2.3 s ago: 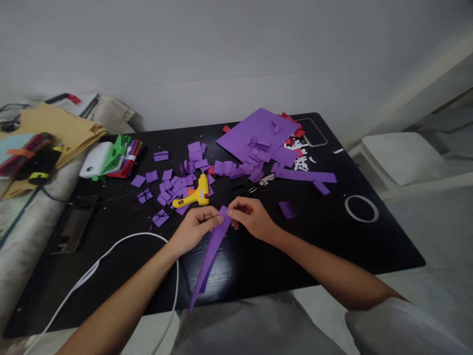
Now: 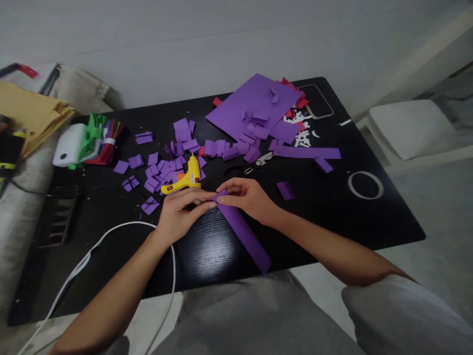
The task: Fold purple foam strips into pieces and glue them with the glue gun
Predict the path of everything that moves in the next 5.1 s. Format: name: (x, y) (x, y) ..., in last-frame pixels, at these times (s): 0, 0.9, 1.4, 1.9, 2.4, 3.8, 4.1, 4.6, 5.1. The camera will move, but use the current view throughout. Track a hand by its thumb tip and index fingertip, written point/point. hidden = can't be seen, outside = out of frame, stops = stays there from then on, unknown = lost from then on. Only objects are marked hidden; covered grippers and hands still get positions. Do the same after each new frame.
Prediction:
left hand: (215, 204)/(217, 197) (215, 205)/(217, 197) (215, 205)/(217, 197) (214, 205)/(217, 197) (215, 206)/(218, 199) (214, 207)/(217, 200) (214, 207)/(217, 200) (206, 200)/(209, 195) (210, 203)/(209, 209)

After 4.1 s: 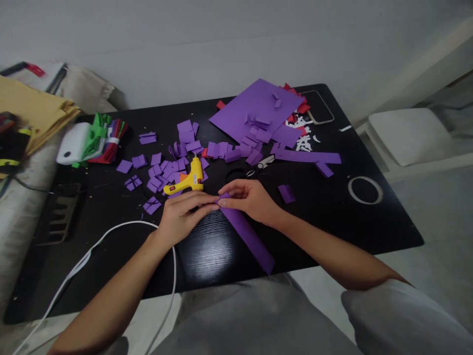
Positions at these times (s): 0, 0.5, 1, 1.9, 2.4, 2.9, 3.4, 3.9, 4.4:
long purple foam strip: (246, 233) (245, 233) (244, 237) (241, 230) (238, 227) (235, 223) (232, 225) (217, 219) (208, 221)
left hand: (216, 208)/(219, 201) (209, 201)/(212, 196) (212, 204)/(211, 210) (206, 200)/(205, 208) (210, 196)/(209, 202) (214, 206)/(213, 209) (216, 214)/(213, 218) (204, 210)/(201, 214) (201, 217)/(200, 220)
right hand: (219, 206)/(219, 194) (218, 205)/(219, 193) (217, 207)/(215, 196) (215, 202)/(216, 208) (213, 212)/(216, 218) (223, 220)/(229, 226) (219, 220)/(226, 227) (230, 215)/(236, 222) (231, 207)/(237, 213)

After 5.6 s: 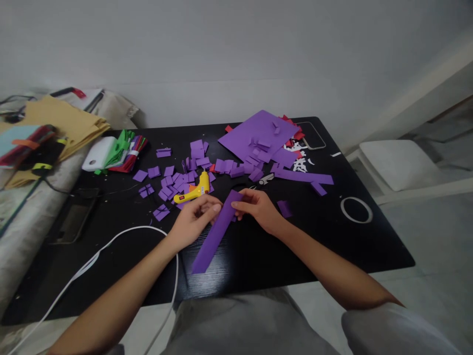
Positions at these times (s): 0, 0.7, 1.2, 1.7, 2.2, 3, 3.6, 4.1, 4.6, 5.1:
long purple foam strip: (217, 231) (220, 231) (223, 230) (224, 229) (226, 246) (229, 229) (201, 201) (227, 224) (206, 208) (215, 210)
left hand: (221, 206)/(222, 208) (227, 209)/(222, 217) (224, 208)/(221, 216) (223, 207)/(219, 216) (224, 208)/(220, 212) (217, 205)/(214, 210) (180, 182)/(178, 184) (215, 203)/(212, 207) (190, 187)/(188, 190) (200, 193)/(198, 198)
right hand: (231, 205)/(233, 203) (228, 206)/(230, 213) (228, 206)/(230, 213) (226, 208)/(228, 215) (222, 227)/(228, 231) (225, 219)/(227, 225) (233, 209)/(235, 214) (227, 216)/(228, 217) (232, 216)/(232, 217) (229, 213)/(227, 211)

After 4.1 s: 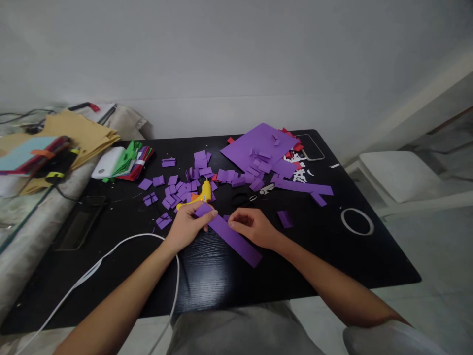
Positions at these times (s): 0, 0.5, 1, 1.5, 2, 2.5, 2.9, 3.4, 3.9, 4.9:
long purple foam strip: (228, 234) (208, 217) (217, 219) (220, 223) (221, 224) (221, 228) (221, 251) (223, 244) (233, 223) (223, 223)
left hand: (217, 212)/(214, 216) (194, 196)/(191, 199) (203, 202)/(201, 207) (222, 216)/(220, 216) (203, 202)/(199, 203) (207, 209)/(204, 208) (219, 241)/(224, 245) (206, 238)/(211, 241) (196, 203)/(199, 202) (199, 201)/(195, 203)
right hand: (229, 225)/(229, 226) (234, 226)/(234, 227) (230, 223)/(229, 220) (227, 223)/(227, 228) (227, 224)/(227, 229) (227, 228)/(227, 233) (230, 248)/(229, 252) (233, 242)/(234, 244) (237, 222)/(240, 225) (237, 224)/(239, 224)

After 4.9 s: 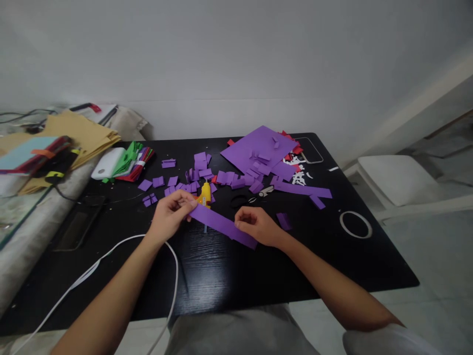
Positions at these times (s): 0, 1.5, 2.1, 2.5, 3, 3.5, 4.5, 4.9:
long purple foam strip: (222, 225) (200, 221) (194, 249) (191, 243) (195, 248) (218, 256) (217, 250) (214, 251)
small folded purple foam piece: hidden hidden (240, 229) (241, 232) (252, 186) stops
left hand: (198, 202)/(194, 204) (169, 194)/(169, 193) (187, 200)/(187, 204) (186, 197)/(186, 203) (191, 201)/(193, 206) (212, 212)/(213, 217) (220, 214)/(221, 215) (221, 214)/(222, 219)
right hand: (236, 226)/(238, 226) (271, 310)/(263, 313) (240, 240)/(230, 225) (243, 239)/(230, 230) (256, 193)/(257, 181) (227, 218)/(224, 217) (225, 219)/(227, 219) (223, 222)/(232, 217)

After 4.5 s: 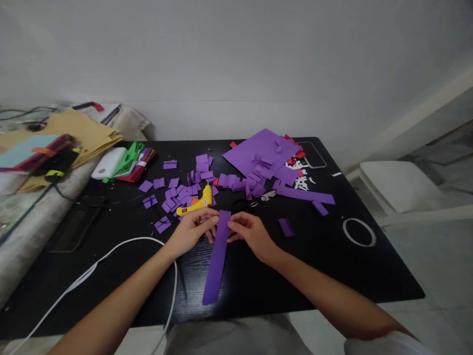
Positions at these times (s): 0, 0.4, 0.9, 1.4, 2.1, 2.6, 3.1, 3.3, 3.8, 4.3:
long purple foam strip: (218, 255) (215, 256) (205, 261) (199, 262) (197, 266) (203, 266) (202, 262) (201, 262) (202, 257) (201, 267)
left hand: (221, 219)/(223, 219) (223, 218)/(224, 223) (224, 220)/(223, 230) (224, 219)/(224, 227) (226, 225)/(226, 233) (225, 225)/(226, 232) (228, 230)/(227, 233) (228, 231)/(226, 234) (226, 225)/(225, 231) (225, 226)/(224, 233)

